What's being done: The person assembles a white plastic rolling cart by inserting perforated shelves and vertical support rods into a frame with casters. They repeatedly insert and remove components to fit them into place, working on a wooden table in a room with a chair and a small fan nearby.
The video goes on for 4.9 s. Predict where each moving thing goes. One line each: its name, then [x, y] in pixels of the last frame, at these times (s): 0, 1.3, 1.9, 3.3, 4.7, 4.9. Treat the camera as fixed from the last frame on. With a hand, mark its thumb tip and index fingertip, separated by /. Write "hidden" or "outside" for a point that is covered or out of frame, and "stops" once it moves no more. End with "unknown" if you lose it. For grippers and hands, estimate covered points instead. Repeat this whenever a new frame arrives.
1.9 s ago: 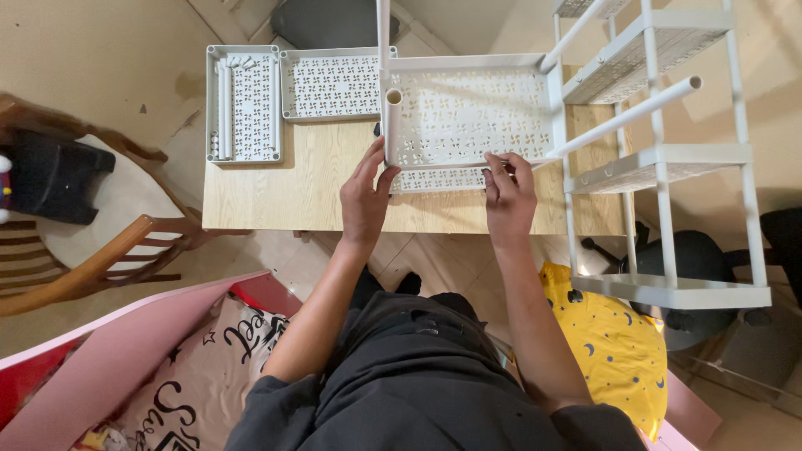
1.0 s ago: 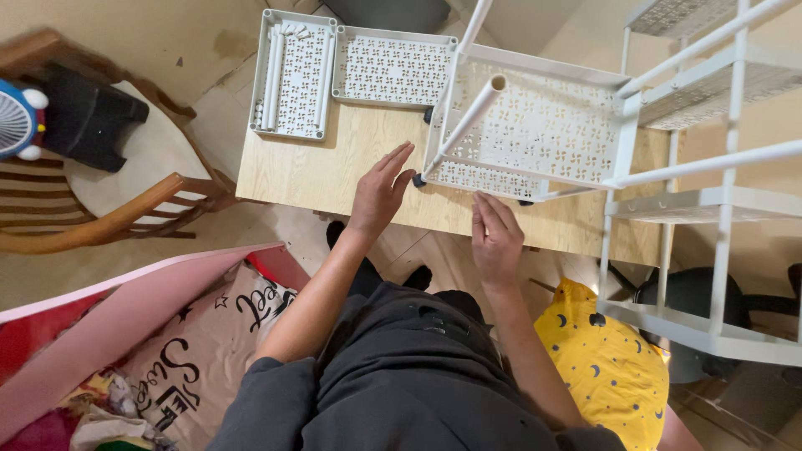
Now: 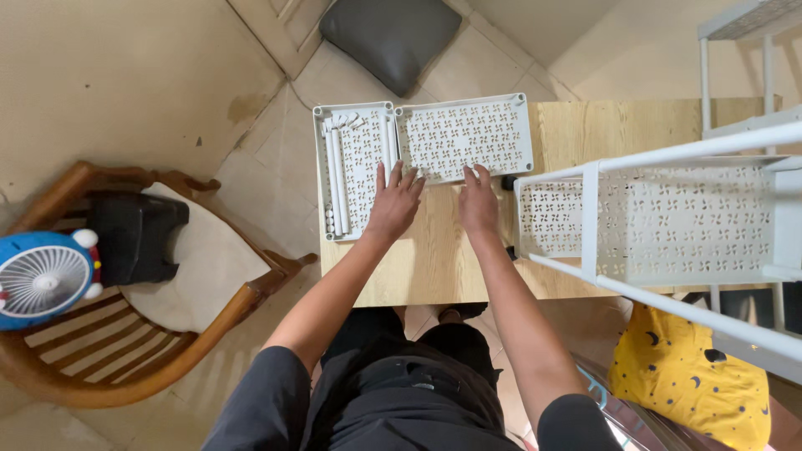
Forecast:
empty white perforated shelf tray: [464, 139] [479, 91] [604, 127] outside outside outside
left hand: [415, 202]/[420, 179] [408, 183]/[421, 178] [506, 300]/[536, 309] [769, 240]/outside [698, 212]/[687, 196] [705, 215]/[691, 201]
right hand: [466, 190]/[467, 170] [537, 167]/[550, 145] [771, 260]/outside outside outside outside

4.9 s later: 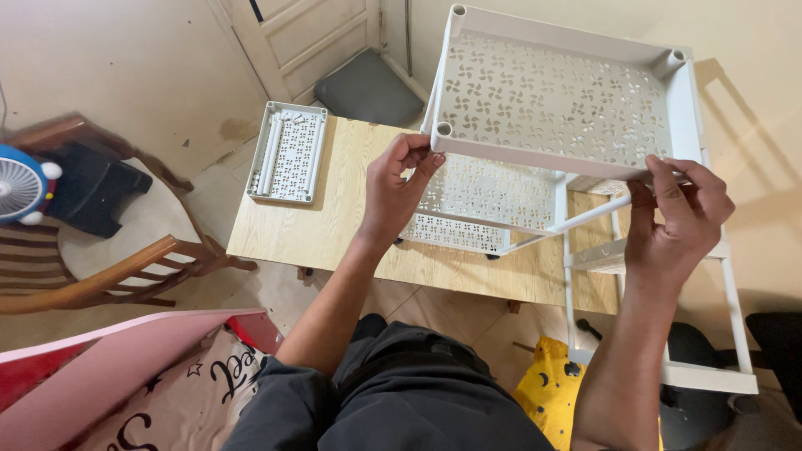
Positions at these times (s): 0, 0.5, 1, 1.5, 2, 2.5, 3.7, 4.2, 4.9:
white rolling cart frame with rods and casters: [486, 198] [486, 198] [505, 207] [494, 213] [568, 229] [572, 231] [520, 220] [524, 222] [527, 216]
empty white perforated shelf tray: [560, 98] [563, 106] [546, 113] [557, 121] [560, 118] [558, 121] [567, 129] [572, 131] [598, 123]
left hand: [441, 156]/[433, 145] [444, 165]/[436, 112] [467, 182]/[447, 129] [629, 217]/[671, 177] [604, 196]/[656, 180] [638, 200]/[647, 184] [451, 141]/[410, 93] [457, 147]/[398, 99] [492, 177]/[482, 123]
right hand: [634, 186]/[648, 159] [642, 214]/[695, 168] [627, 218]/[698, 176] [626, 214]/[680, 173] [619, 214]/[678, 167] [696, 183]/[623, 175] [702, 194]/[651, 188] [697, 196]/[660, 196] [615, 203]/[628, 186]

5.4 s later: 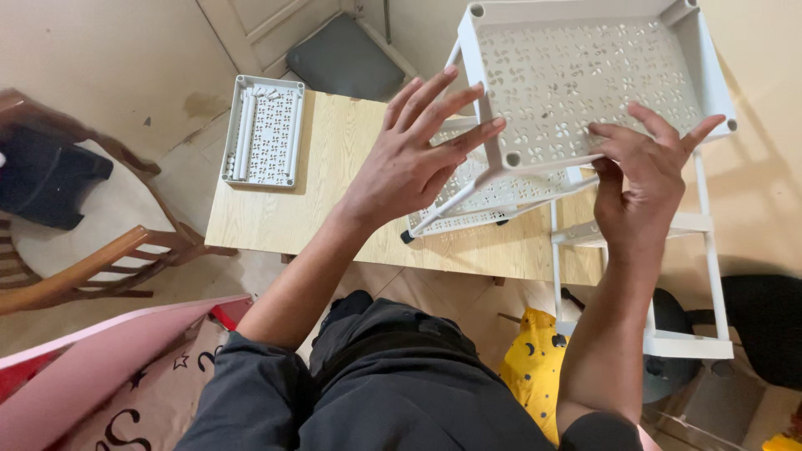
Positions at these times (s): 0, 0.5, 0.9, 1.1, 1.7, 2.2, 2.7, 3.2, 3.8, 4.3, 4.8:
white rolling cart frame with rods and casters: [495, 188] [466, 167] [464, 173] [461, 182] [456, 182] [457, 181] [454, 168] [452, 126] [455, 143] [453, 146] [450, 151]
empty white perforated shelf tray: [589, 85] [602, 95] [567, 82] [545, 73] [544, 80] [546, 80] [546, 72] [545, 62] [549, 77] [550, 60] [506, 51]
left hand: [461, 154]/[500, 126] [474, 84]/[505, 57] [458, 125]/[486, 105] [453, 144]/[478, 100] [449, 147]/[471, 94] [455, 145]/[476, 94] [441, 155]/[452, 133] [472, 189]/[487, 160] [452, 67]/[491, 19] [469, 68]/[500, 43] [451, 73]/[486, 56]
right hand: [597, 147]/[587, 160] [486, 196]/[531, 162] [551, 198]/[604, 162] [554, 192]/[634, 165] [609, 166]/[588, 140] [612, 163]/[596, 133] [487, 167]/[519, 125] [527, 154]/[523, 146] [506, 175]/[602, 145] [541, 170]/[613, 127] [550, 168]/[608, 121]

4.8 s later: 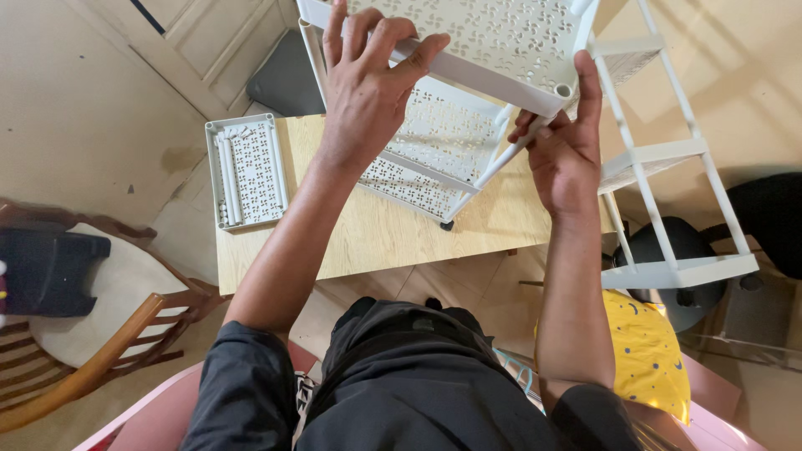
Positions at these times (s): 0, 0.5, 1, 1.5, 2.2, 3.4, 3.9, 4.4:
white rolling cart frame with rods and casters: [436, 140] [437, 139] [441, 140] [449, 134] [446, 136] [409, 130] [407, 139] [404, 150]
empty white perforated shelf tray: [464, 28] [467, 28] [452, 21] [450, 12] [445, 11] [451, 12] [476, 20] [483, 31]
left hand: [417, 64]/[447, 39] [422, 74]/[448, 51] [428, 76]/[450, 54] [428, 81]/[448, 56] [426, 83]/[445, 60] [325, 60]/outside [361, 100]/[341, 40] [371, 104]/[361, 64]
right hand: [537, 129]/[583, 67] [539, 122]/[585, 64] [572, 80]/[570, 45] [579, 81]/[529, 103] [565, 85]/[534, 101] [482, 113]/[488, 69] [435, 102]/[432, 62] [413, 99]/[401, 73]

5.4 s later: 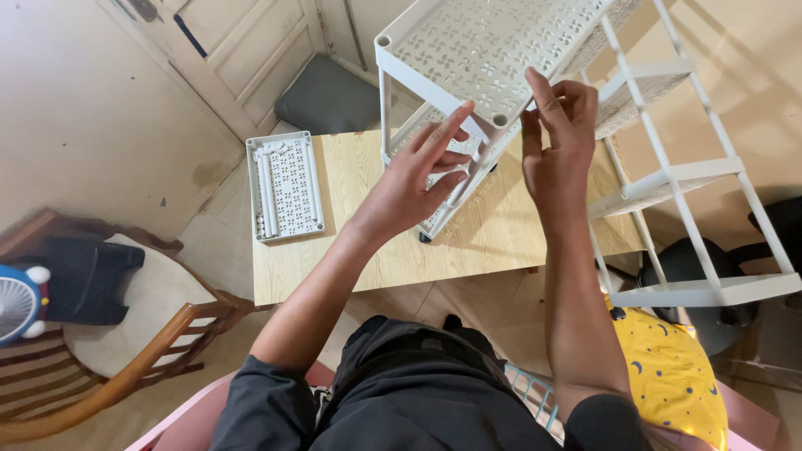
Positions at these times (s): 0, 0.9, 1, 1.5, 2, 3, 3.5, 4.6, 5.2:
white rolling cart frame with rods and casters: [466, 157] [459, 178] [459, 179] [458, 181] [457, 184] [452, 175] [450, 169] [422, 131] [425, 132]
empty white perforated shelf tray: [495, 38] [482, 60] [482, 59] [491, 65] [488, 74] [493, 70] [508, 75] [430, 26] [440, 35]
left hand: [460, 176]/[469, 110] [436, 158]/[480, 111] [436, 162]/[483, 114] [432, 157]/[476, 121] [428, 169]/[479, 129] [408, 177]/[406, 147] [407, 169]/[405, 148] [348, 119]/[353, 109] [438, 189]/[413, 151]
right hand: [525, 118]/[526, 76] [559, 120]/[523, 108] [562, 124]/[504, 135] [564, 128]/[526, 138] [563, 140]/[530, 145] [525, 145]/[522, 129] [524, 160]/[531, 147] [550, 54]/[547, 10] [523, 35]/[517, 20]

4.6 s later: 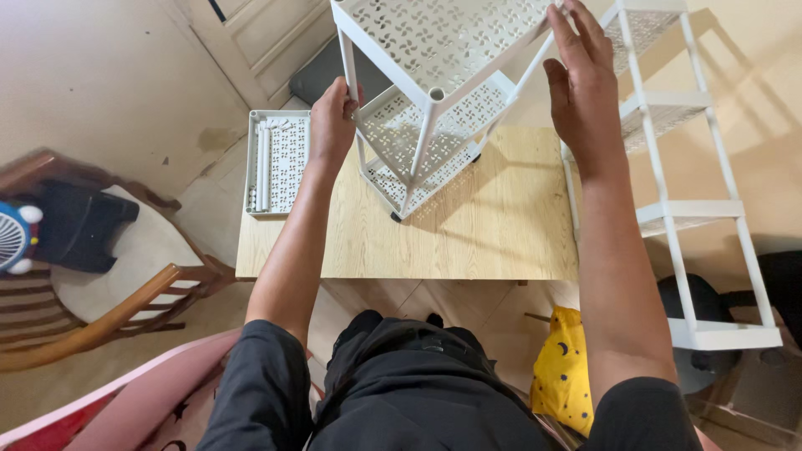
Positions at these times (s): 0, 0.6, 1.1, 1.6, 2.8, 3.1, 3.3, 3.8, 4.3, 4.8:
white rolling cart frame with rods and casters: [426, 128] [428, 129] [478, 135] [467, 130] [491, 124] stops
empty white perforated shelf tray: [445, 23] [452, 32] [536, 50] [531, 60] [492, 34] hidden hidden hidden hidden hidden
white perforated tray holding rods and clips: [278, 163] [278, 163] [278, 163] [278, 163] [278, 163] [278, 163] [274, 166] [282, 180] [281, 191] [278, 196]
left hand: [349, 101]/[356, 92] [425, 183]/[404, 141] [420, 140]/[414, 109] [403, 142]/[398, 110] [287, 258]/[286, 243] [263, 251]/[256, 224] [258, 245]/[257, 219] [265, 258]/[272, 236] [258, 235]/[266, 227] [254, 162]/[256, 155]
right hand: [552, 65]/[552, 19] [528, 43]/[523, 26] [583, 86]/[577, 63] [568, 127]/[562, 101] [339, 237]/[329, 228] [301, 237]/[290, 217] [293, 235]/[281, 210] [302, 244]/[293, 222] [297, 237]/[295, 224] [286, 171]/[290, 166]

